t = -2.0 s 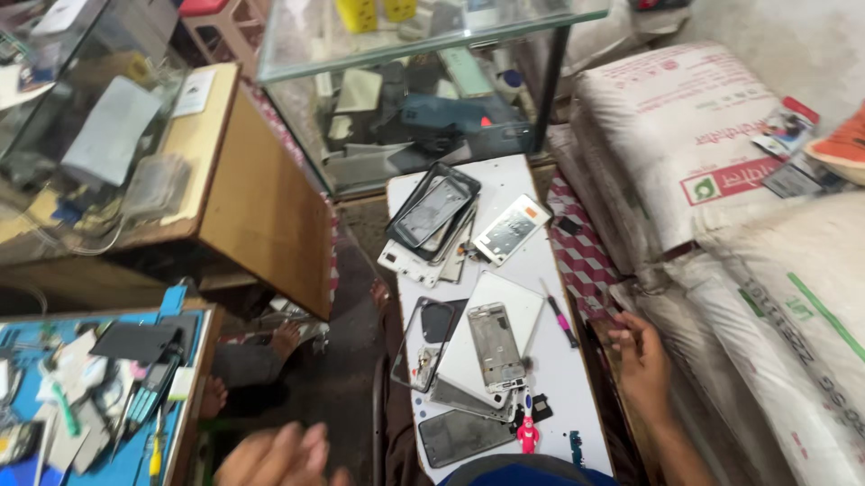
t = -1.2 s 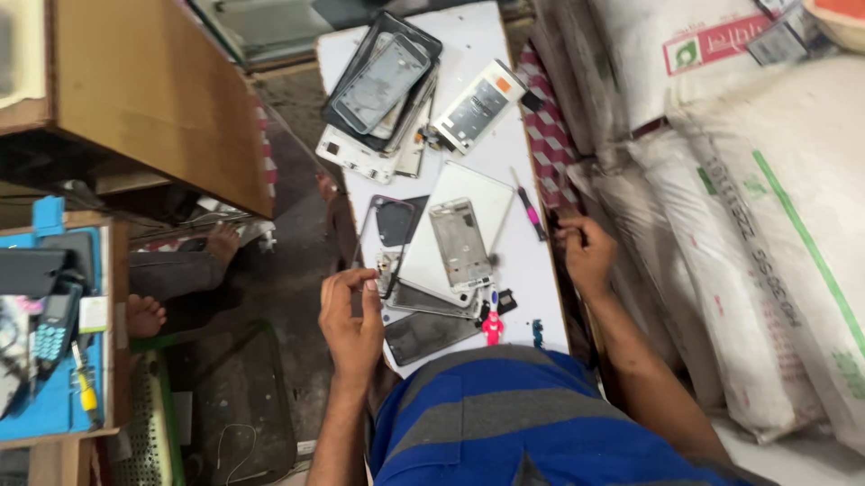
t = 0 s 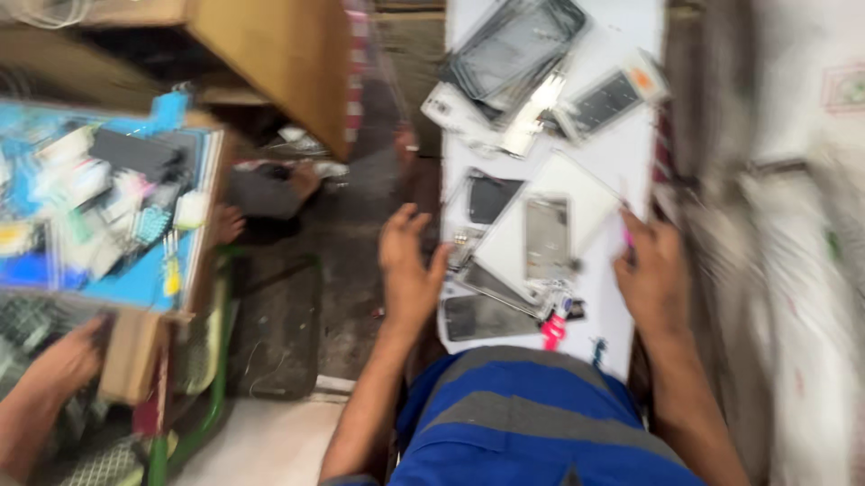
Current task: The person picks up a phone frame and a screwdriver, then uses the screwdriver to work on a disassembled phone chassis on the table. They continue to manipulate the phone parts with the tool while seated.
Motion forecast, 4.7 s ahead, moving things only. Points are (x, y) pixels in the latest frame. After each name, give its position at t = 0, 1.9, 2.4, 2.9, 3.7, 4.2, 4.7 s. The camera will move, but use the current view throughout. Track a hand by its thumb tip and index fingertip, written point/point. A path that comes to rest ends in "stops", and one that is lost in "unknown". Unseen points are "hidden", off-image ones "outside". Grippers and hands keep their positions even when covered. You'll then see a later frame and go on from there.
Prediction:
pink and black screwdriver: (627, 235) hidden hidden hidden (700, 203) (695, 215) (690, 228)
left hand: (445, 247)/(423, 218) (417, 225)/(413, 222) (417, 226)/(412, 225) (405, 222)/(380, 207) (376, 220)/(369, 213) (391, 226)/(385, 223) (395, 228)/(384, 222)

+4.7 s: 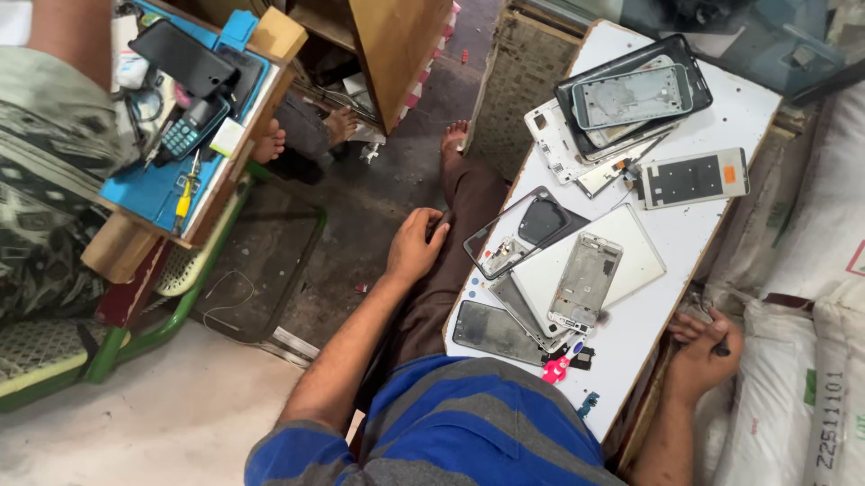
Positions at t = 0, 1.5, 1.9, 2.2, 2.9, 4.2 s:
pink and black screwdriver: (714, 335) (704, 352) (704, 369) (697, 365) (675, 356) (696, 362)
left hand: (446, 225)/(437, 215) (460, 235)/(463, 222) (493, 253)/(503, 230) (516, 249)/(524, 228) (554, 241)/(561, 239) (512, 272)/(506, 244)
right hand: (723, 322)/(707, 315) (702, 332)/(697, 323) (707, 353)/(695, 329) (692, 348)/(702, 324) (670, 344)/(685, 325) (673, 347)/(682, 334)

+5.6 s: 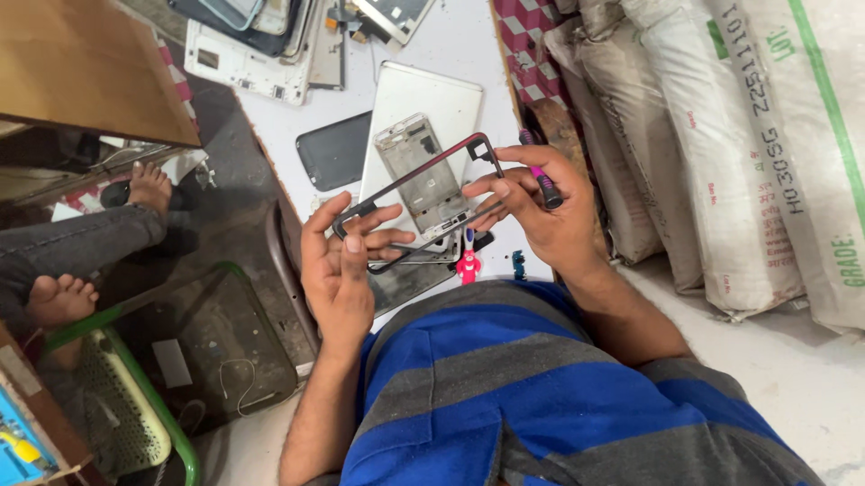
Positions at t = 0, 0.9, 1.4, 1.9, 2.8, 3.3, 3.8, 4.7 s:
black hollow phone frame: (419, 203) (458, 175) (481, 141) (474, 147) (476, 145) (474, 145) (472, 145) (458, 146)
pink and black screwdriver: (539, 175) (564, 179) (565, 162) (561, 168) (565, 165) (563, 164) (564, 164) (553, 166)
left hand: (355, 236)/(347, 198) (363, 255)/(341, 227) outside/(401, 466) outside outside outside outside (251, 290)/(244, 254)
right hand: (502, 185)/(497, 153) (533, 181)/(536, 149) (545, 160)/(554, 127) (540, 164)/(550, 132) (543, 164)/(552, 130) (542, 164)/(546, 132) (540, 163)/(546, 131) (526, 163)/(531, 137)

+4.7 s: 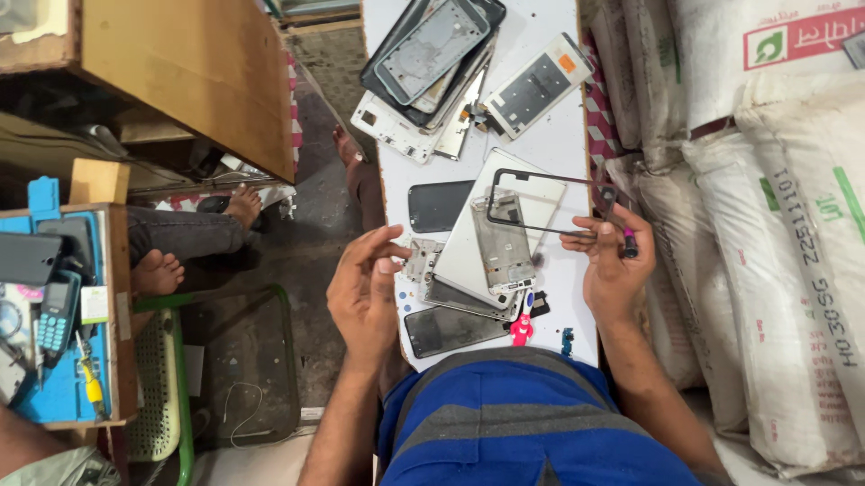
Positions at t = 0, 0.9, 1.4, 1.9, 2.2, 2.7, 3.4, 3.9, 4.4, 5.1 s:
black hollow phone frame: (549, 203) (535, 229) (514, 231) (500, 233) stops
pink and black screwdriver: (629, 234) (630, 240) (603, 231) (585, 234) (579, 234) stops
left hand: (385, 260)/(385, 233) (435, 246)/(429, 211) (456, 247)/(473, 190) (447, 220)/(482, 205) stops
right hand: (607, 226)/(612, 208) (605, 241)/(606, 216) (579, 235)/(575, 212) (562, 229)/(557, 210) (559, 227)/(555, 208) stops

